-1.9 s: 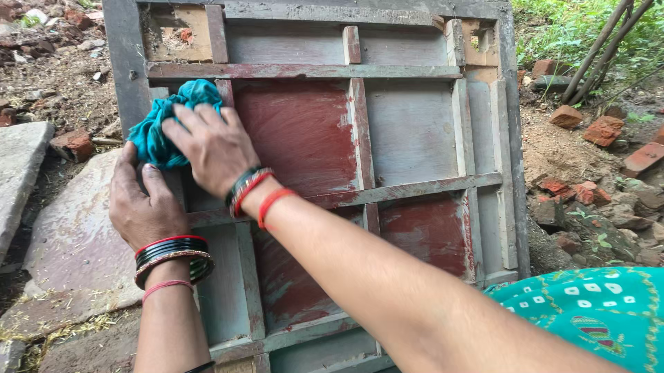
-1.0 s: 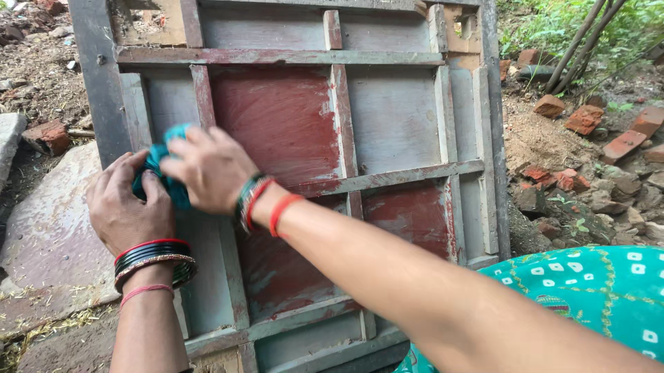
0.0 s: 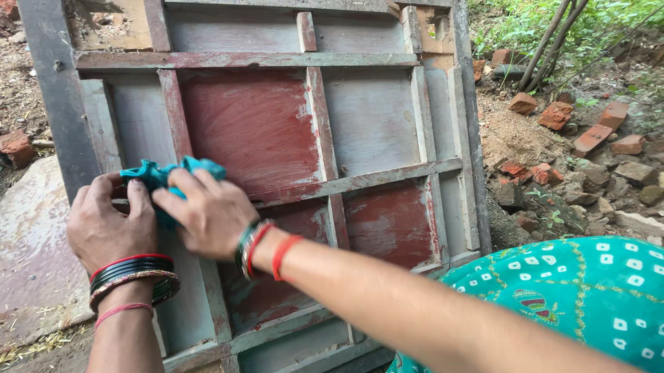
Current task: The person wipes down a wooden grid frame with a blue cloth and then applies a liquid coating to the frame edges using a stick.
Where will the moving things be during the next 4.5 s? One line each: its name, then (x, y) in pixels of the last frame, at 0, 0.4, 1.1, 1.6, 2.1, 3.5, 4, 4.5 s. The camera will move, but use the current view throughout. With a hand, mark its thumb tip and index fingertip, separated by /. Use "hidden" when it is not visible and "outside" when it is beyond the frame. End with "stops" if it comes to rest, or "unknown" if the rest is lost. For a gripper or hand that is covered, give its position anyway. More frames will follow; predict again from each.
blue cloth: (171, 184) (150, 147) (104, 206) (97, 200) (145, 280) (151, 298) (169, 362) (182, 360)
left hand: (132, 184)/(126, 184) (113, 177)/(111, 172) (40, 137)/(51, 148) (42, 171)/(57, 169) (92, 250)/(92, 242) (153, 370)/(122, 367) (135, 372)/outside outside
right hand: (184, 221)/(158, 196) (151, 178)/(128, 154) (118, 243)/(110, 241) (110, 242)/(90, 239) (154, 327)/(146, 318) (164, 337)/(146, 327) (186, 371)/(159, 361) outside

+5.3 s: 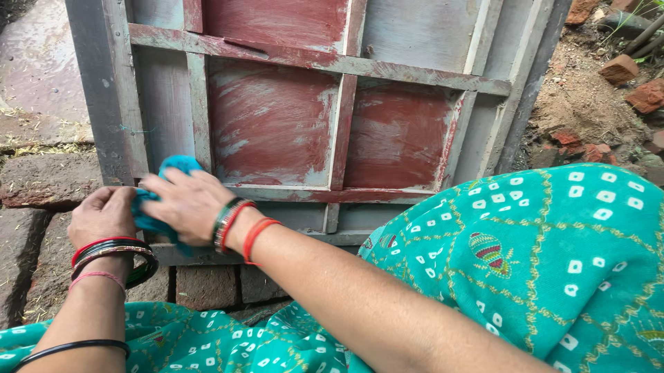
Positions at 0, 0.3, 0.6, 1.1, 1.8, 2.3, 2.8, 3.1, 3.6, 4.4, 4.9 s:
blue cloth: (168, 197) (186, 156) (167, 165) (153, 155) (144, 114) (125, 97) (100, 81) (98, 98) (91, 89) (75, 50) (59, 83)
left hand: (129, 189)/(130, 191) (141, 144)/(146, 143) (120, 101)/(124, 99) (100, 115)/(65, 79) (79, 106)/(53, 79) (60, 95)/(50, 81) (27, 67)/(39, 75) (18, 65)/(36, 75) (17, 60)/(31, 70) (33, 90)/(46, 96) (42, 132)/(48, 135)
right hand: (176, 222)/(152, 211) (171, 181)/(165, 171) (190, 193)/(170, 188) (140, 191)/(137, 186) (136, 123)/(146, 123) (124, 110)/(118, 106) (121, 112)/(110, 110) (116, 154)/(81, 132) (98, 136)/(75, 126) (92, 88)/(65, 67) (83, 120)/(63, 106)

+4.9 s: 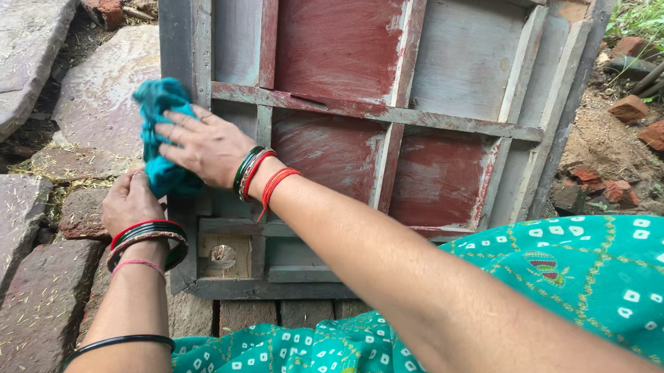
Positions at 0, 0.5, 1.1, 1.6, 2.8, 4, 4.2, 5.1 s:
blue cloth: (166, 135) (171, 158) (165, 172) (158, 207) (190, 203) (235, 147) (235, 181) outside
left hand: (140, 174)/(141, 176) (156, 195)/(143, 176) (175, 211)/(146, 179) (179, 235)/(148, 224) (193, 226)/(171, 209) (209, 181)/(198, 162) (217, 207)/(211, 188) outside
right hand: (182, 165)/(166, 153) (197, 174)/(163, 160) (178, 193)/(164, 183) (174, 222)/(164, 218) (204, 217)/(192, 211) (233, 175)/(228, 167) (240, 206)/(237, 203) (181, 62)/(155, 5)

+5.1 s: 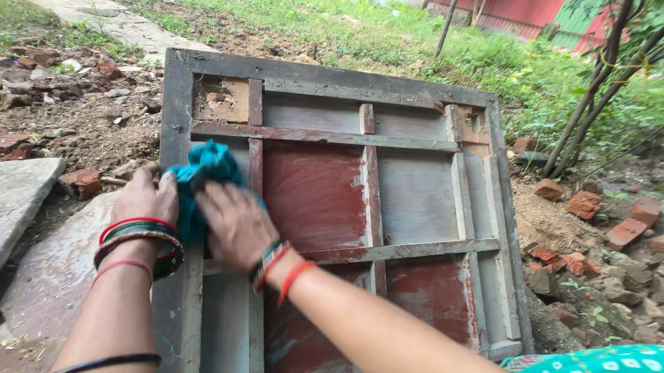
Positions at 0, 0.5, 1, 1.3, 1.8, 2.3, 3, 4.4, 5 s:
blue cloth: (205, 184) (198, 161) (212, 152) (223, 170) (248, 104) (239, 55) (286, 75) (206, 64) (189, 131)
left hand: (169, 176)/(154, 172) (161, 172)/(156, 171) (203, 130)/(175, 119) (210, 116)/(184, 107) (218, 105)/(195, 99) (231, 119)/(215, 92) (272, 118)/(263, 84) (209, 119)/(178, 85) (142, 158)/(135, 155)
right hand: (214, 231)/(196, 194) (213, 178)/(184, 158) (223, 159)/(207, 147) (240, 184)/(219, 172) (259, 116)/(244, 109) (238, 87)/(227, 70) (286, 110)/(275, 89) (198, 90)/(181, 69) (168, 177)/(153, 157)

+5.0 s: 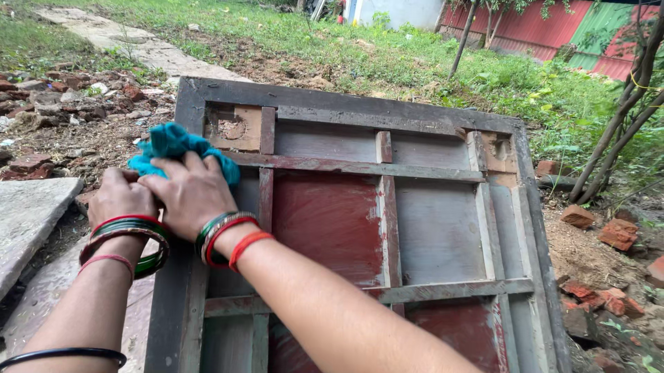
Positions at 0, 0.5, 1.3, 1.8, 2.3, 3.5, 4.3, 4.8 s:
blue cloth: (182, 155) (184, 203) (203, 217) (215, 254) (219, 294) (355, 325) hidden hidden
left hand: (138, 182)/(132, 179) (157, 200)/(143, 208) (187, 274)/(167, 240) (188, 309)/(170, 274) (183, 343)/(170, 310) (435, 280)/(443, 278) (577, 354)/(575, 342) (560, 369)/(556, 366)
right hand: (157, 204)/(143, 183) (193, 249)/(166, 241) (198, 258)/(179, 236) (200, 305)/(191, 279) (203, 343)/(191, 325) (408, 322)/(407, 303) (571, 368)/(580, 361) outside

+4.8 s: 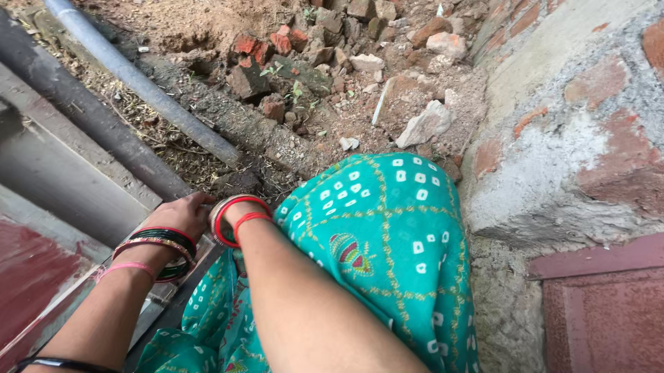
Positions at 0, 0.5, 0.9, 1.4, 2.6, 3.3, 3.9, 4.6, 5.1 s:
small orange paint can: hidden hidden hidden hidden (198, 162) (219, 111) (188, 99) (103, 90) hidden
dark paint-stained stick: hidden hidden hidden hidden hidden hidden (186, 83) (64, 33) hidden
left hand: (205, 205)/(211, 197) (222, 216)/(221, 190) (224, 215)/(229, 192) (229, 213)/(232, 186) (216, 200)/(182, 129) (205, 128)/(231, 83) (197, 117)/(193, 57) (116, 85)/outside unknown
right hand: (219, 226)/(225, 227) (232, 215)/(238, 219) (243, 226)/(248, 226) (252, 236)/(250, 230) (217, 136)/(208, 133) (228, 109)/(229, 96) (194, 81)/(199, 69) (90, 26)/(102, 9) unknown

